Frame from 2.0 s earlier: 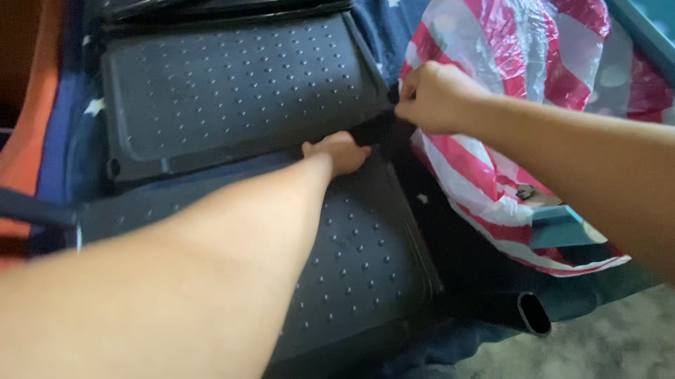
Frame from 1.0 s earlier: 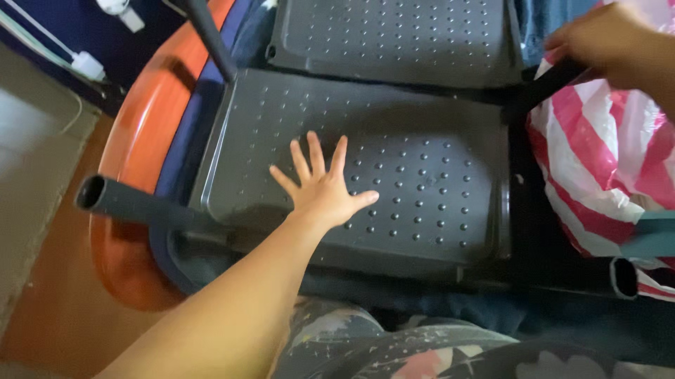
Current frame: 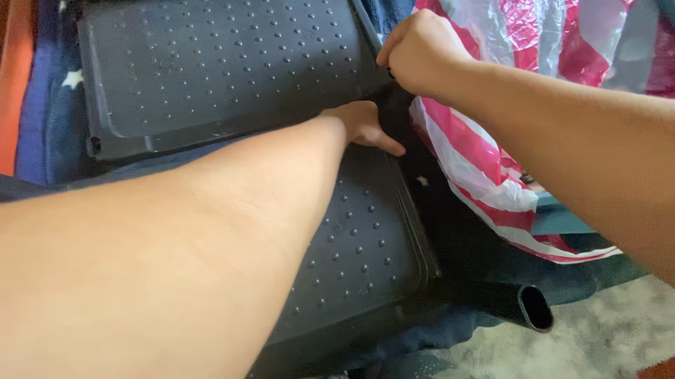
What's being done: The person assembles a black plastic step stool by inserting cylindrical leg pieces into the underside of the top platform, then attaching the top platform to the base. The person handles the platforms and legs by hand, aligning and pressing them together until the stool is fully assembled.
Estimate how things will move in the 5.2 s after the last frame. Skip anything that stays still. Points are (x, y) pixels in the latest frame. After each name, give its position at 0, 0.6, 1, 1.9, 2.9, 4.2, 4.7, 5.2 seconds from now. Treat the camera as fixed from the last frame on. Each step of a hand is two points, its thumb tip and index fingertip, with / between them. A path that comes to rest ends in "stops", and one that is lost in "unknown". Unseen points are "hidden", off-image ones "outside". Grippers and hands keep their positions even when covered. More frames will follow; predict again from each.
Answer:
black plastic base platform with legs: (316, 253) (289, 262) (275, 291) (268, 268) (258, 257) (283, 247) (279, 259) (279, 259)
black dimpled plastic platform: (232, 63) (232, 63) (232, 63) (232, 63) (232, 63) (232, 63) (232, 63) (246, 72)
black plastic leg tube: (394, 100) (407, 77) (408, 104) (451, 145) (451, 145) (446, 134) (454, 127) (454, 127)
pink and white striped plastic bag: (527, 137) (527, 137) (527, 137) (527, 137) (509, 87) (488, 32) stops
left hand: (396, 152)/(365, 135) (405, 149)/(378, 129) (394, 165)/(372, 141) (396, 158)/(378, 128) (312, 210)/(295, 165) (100, 279)/(94, 274) (109, 174)/(84, 156) (147, 118)/(135, 131)
right hand: (396, 64)/(386, 65) (399, 59)/(379, 64) (394, 79)/(376, 69) (545, 154)/(537, 152) (506, 100)/(549, 52) (438, 222)/(429, 224) (388, 168)/(368, 172) (359, 110)/(355, 146)

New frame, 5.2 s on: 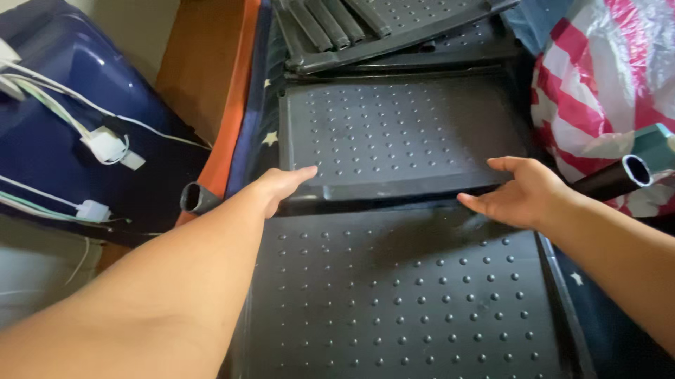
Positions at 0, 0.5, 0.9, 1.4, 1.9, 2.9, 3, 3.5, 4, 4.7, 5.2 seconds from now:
black dimpled plastic platform: (401, 135) (405, 129) (414, 119) (412, 148) (484, 197) outside outside outside outside outside (518, 366)
left hand: (313, 171)/(295, 182) (295, 158)/(293, 164) (274, 140)/(269, 144) (186, 195)/(175, 204) (57, 378)/outside outside outside outside outside outside (160, 361)/(167, 362)
right hand: (493, 164)/(481, 197) (503, 144)/(490, 153) (518, 134)/(507, 142) outside/(592, 132) outside outside outside outside unknown

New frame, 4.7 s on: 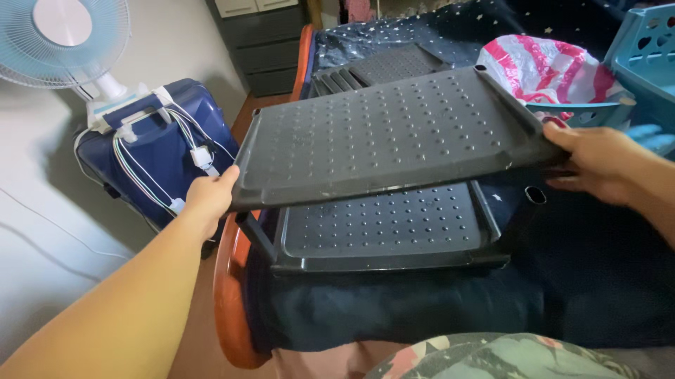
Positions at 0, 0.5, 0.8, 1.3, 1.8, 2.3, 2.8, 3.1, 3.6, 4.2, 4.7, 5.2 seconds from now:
black dimpled plastic platform: (385, 137) (380, 154) (380, 152) (381, 154) (366, 166) (372, 149) (385, 147) (384, 147) (376, 149) (377, 145) (368, 145) (368, 150)
left hand: (235, 168)/(236, 190) (240, 178)/(237, 196) (239, 178)/(232, 193) (411, 193)/(414, 157) (490, 200)/(524, 158) (486, 203)/(523, 156) (487, 193)/(526, 146) (483, 196)/(522, 152) (483, 205)/(521, 162) (508, 244)/(495, 222) (535, 221)/(526, 210) (521, 230)/(523, 222)
right hand: (553, 125)/(545, 141) (533, 164)/(518, 173) (534, 163)/(519, 173) (535, 161)/(520, 171) (552, 169)/(523, 175) (505, 213)/(504, 197) (503, 212)/(503, 196) (504, 209)/(502, 196) (501, 212)/(503, 204) (552, 170)/(530, 180) (515, 147)/(499, 174) (493, 161)/(493, 180)

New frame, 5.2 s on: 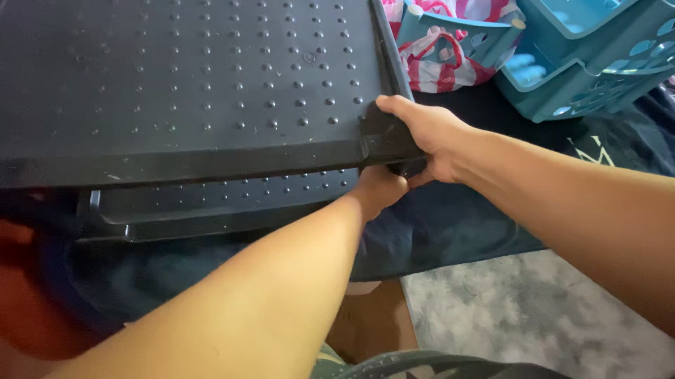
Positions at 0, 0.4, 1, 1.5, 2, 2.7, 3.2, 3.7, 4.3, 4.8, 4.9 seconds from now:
black plastic base platform with legs: (221, 202) (221, 202) (221, 202) (221, 202) (221, 202) (229, 135) (220, 142) (262, 121) (242, 124) (233, 111) (230, 113)
black dimpled plastic platform: (195, 68) (195, 75) (188, 83) (147, 59) (126, 42) outside outside outside outside outside outside
black plastic leg tube: hidden hidden hidden hidden hidden hidden (168, 25) (188, 38) (101, 41) outside outside
left hand: (403, 178)/(407, 167) (405, 176)/(402, 171) (413, 179)/(408, 159) (197, 215)/(195, 200) (39, 195)/outside outside outside outside outside outside outside
right hand: (382, 103)/(380, 125) (377, 99)/(381, 129) (385, 101)/(388, 130) (305, 105)/(292, 91) (63, 169)/(33, 138) outside outside outside outside outside outside

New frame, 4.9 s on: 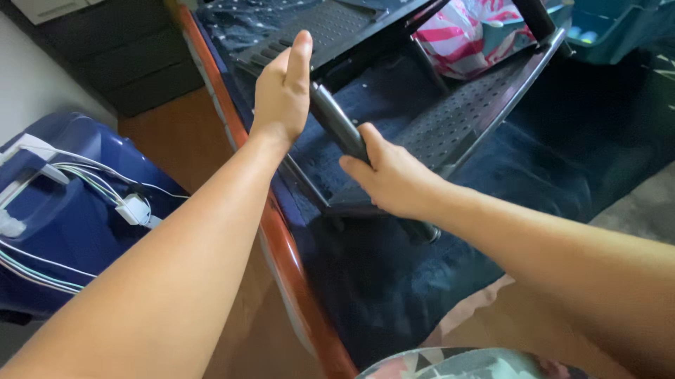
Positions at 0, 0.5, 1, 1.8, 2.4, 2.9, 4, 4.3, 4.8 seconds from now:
black plastic base platform with legs: (454, 124) (449, 128) (454, 125) (456, 125) (467, 132) stops
black dimpled plastic platform: (374, 40) (362, 48) (382, 34) (376, 42) (406, 35) stops
left hand: (302, 38)/(307, 76) (310, 36)/(310, 82) (323, 48)/(318, 82) (312, 33)/(318, 74) (361, 19)/(365, 56) (348, 17)/(356, 52) outside/(356, 43) (335, 1)/(356, 46) (333, 3)/(354, 52)
right hand: (336, 160)/(354, 148) (340, 160)/(357, 153) (342, 163)/(359, 154) (336, 159)/(350, 153) (365, 159)/(374, 155) (365, 160)/(375, 153) (359, 149)/(375, 150) (358, 151)/(373, 153) (358, 154)/(373, 156)

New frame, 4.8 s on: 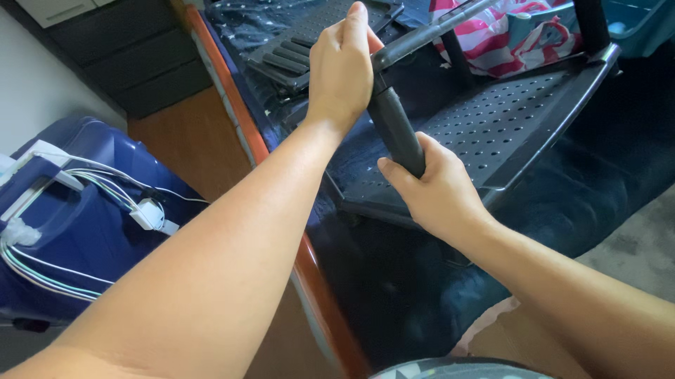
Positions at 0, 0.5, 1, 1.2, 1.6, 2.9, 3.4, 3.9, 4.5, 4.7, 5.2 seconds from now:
black plastic base platform with legs: (490, 132) (492, 135) (492, 134) (492, 135) (491, 136) (439, 149) (343, 198) (406, 223) (444, 212) (422, 192) (421, 195)
black dimpled plastic platform: (427, 32) (425, 33) (425, 33) (428, 36) (433, 37) (470, 57) (441, 112) (425, 106) (415, 114) (392, 92) (388, 100)
left hand: (354, 5)/(374, 55) outside/(378, 48) (355, 0)/(376, 51) (359, 1)/(379, 54) (378, 4)/(389, 57) (287, 40)/(300, 64) (286, 83)/(307, 98) (272, 77)/(284, 95) (261, 86)/(281, 102) (236, 65)/(254, 85) (239, 77)/(248, 99)
right hand: (379, 163)/(395, 165) (382, 161)/(397, 163) (382, 163)/(397, 164) (382, 161)/(396, 161) (382, 159)/(398, 160) (369, 171)/(374, 173) (372, 245)/(379, 245) (493, 163)/(479, 170) (494, 20)/(495, 36) (472, 1)/(469, 16) (454, 7)/(450, 14)

